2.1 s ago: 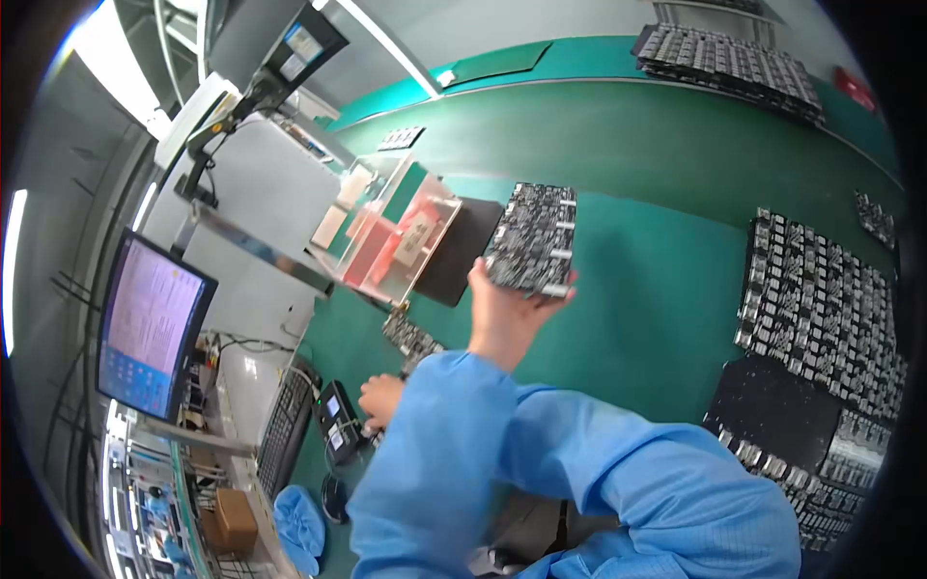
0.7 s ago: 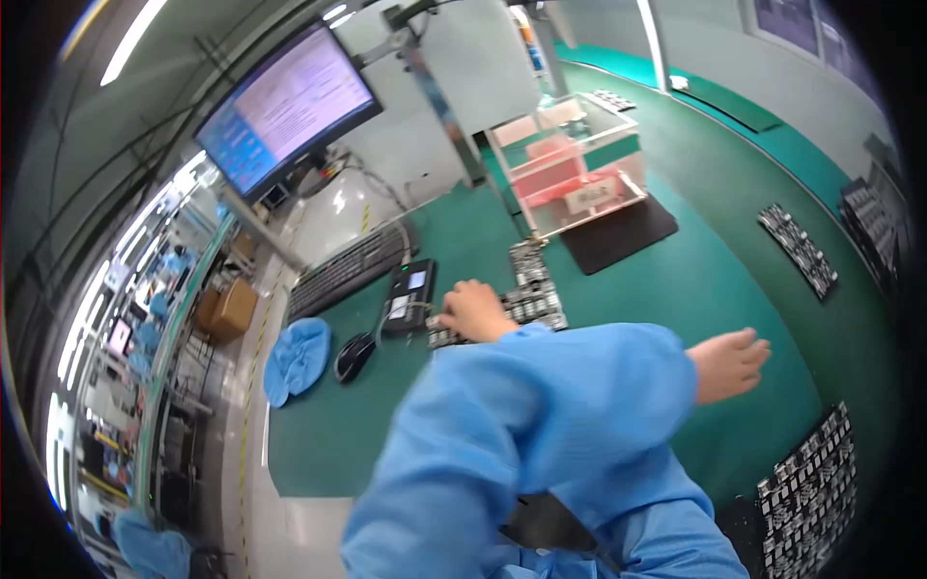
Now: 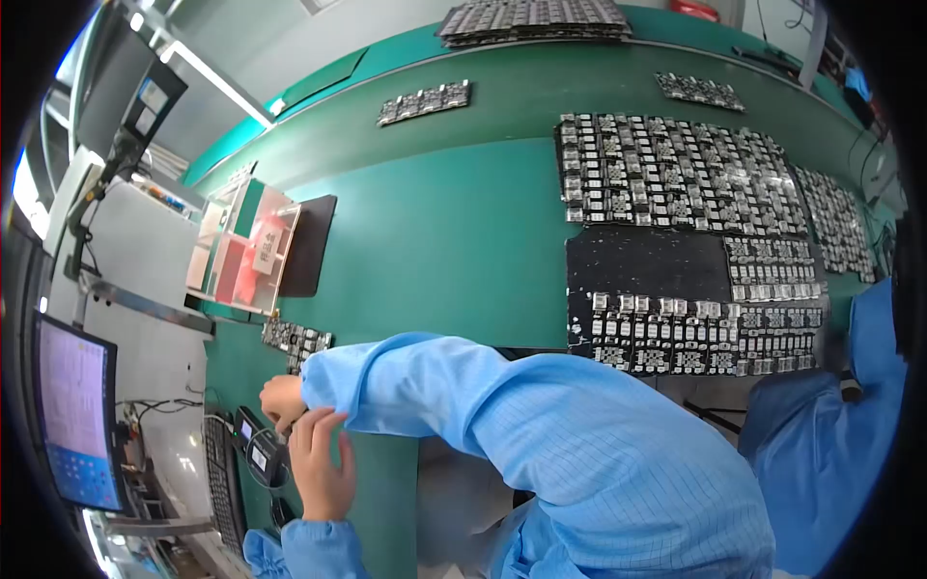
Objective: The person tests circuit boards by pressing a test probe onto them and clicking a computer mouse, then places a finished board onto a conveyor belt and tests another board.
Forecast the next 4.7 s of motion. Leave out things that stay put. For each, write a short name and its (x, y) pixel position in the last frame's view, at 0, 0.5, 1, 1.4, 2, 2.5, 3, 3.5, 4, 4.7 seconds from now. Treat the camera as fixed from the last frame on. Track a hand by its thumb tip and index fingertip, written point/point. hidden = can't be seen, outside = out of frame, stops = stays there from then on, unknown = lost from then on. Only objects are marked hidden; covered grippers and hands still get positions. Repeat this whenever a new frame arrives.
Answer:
circuit board panel: (581, 168) (581, 168) (577, 160) (572, 151) (336, 440) (368, 499) stops
left hand: (347, 438)/(339, 414) (605, 258)/(618, 205) (591, 223)/(543, 168) (581, 212)/(524, 152) (380, 524)/(298, 496) (394, 560)/(339, 529) (275, 525)/(261, 517) (292, 521)/(266, 512) stops

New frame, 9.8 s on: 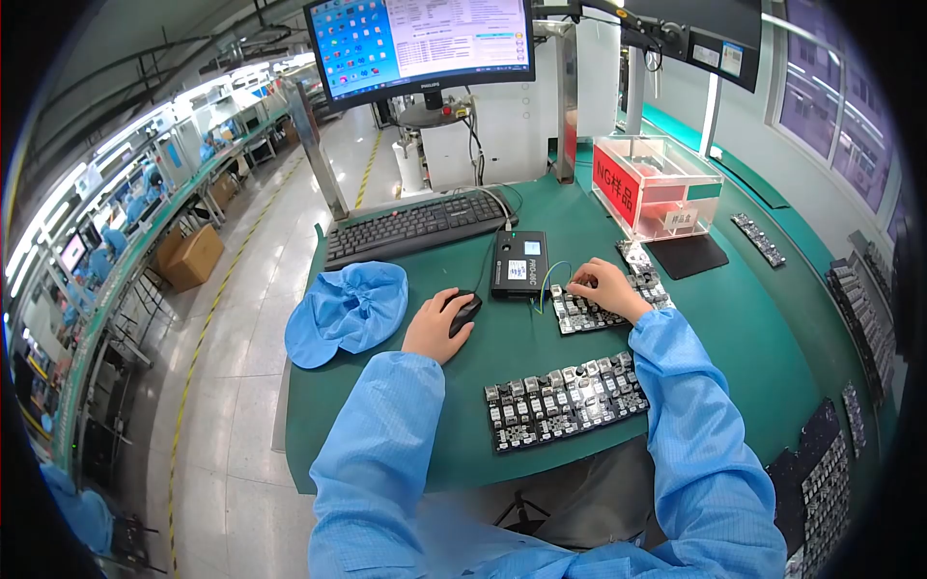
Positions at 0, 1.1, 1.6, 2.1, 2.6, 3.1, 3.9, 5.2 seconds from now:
test probe with green-yellow wire: (575, 282) (608, 263) (609, 274) stops
right hand: (571, 289)/(577, 283) (603, 271)/(605, 265) (602, 282)/(604, 279) stops

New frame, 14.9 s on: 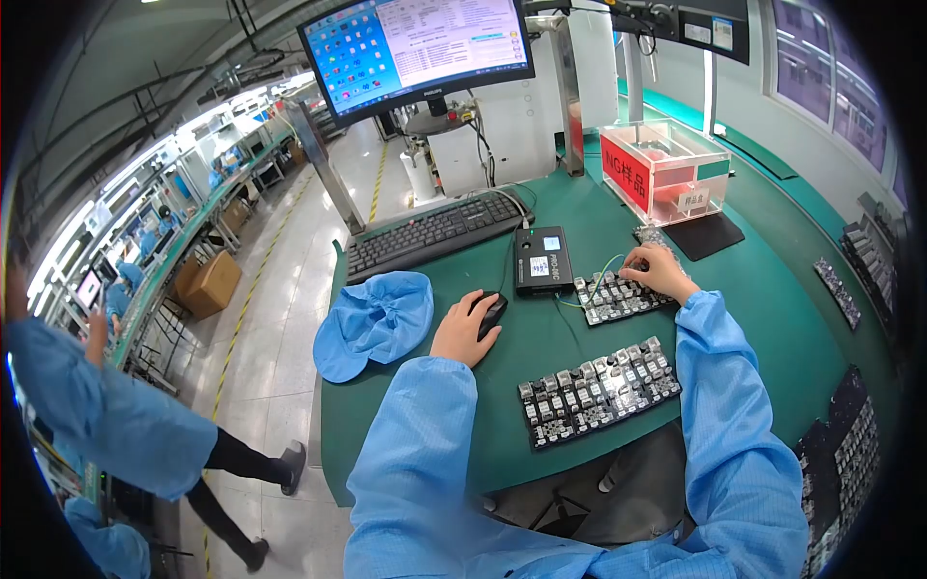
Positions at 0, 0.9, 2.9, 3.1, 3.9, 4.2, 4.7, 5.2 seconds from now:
test probe with green-yellow wire: (629, 265) (628, 263) (629, 263) (627, 260) (659, 253) (657, 256) stops
right hand: (621, 275)/(629, 268) (621, 276)/(629, 269) (621, 275)/(628, 266) (623, 275)/(629, 257) (658, 258)/(660, 255) (653, 264)/(655, 258) stops

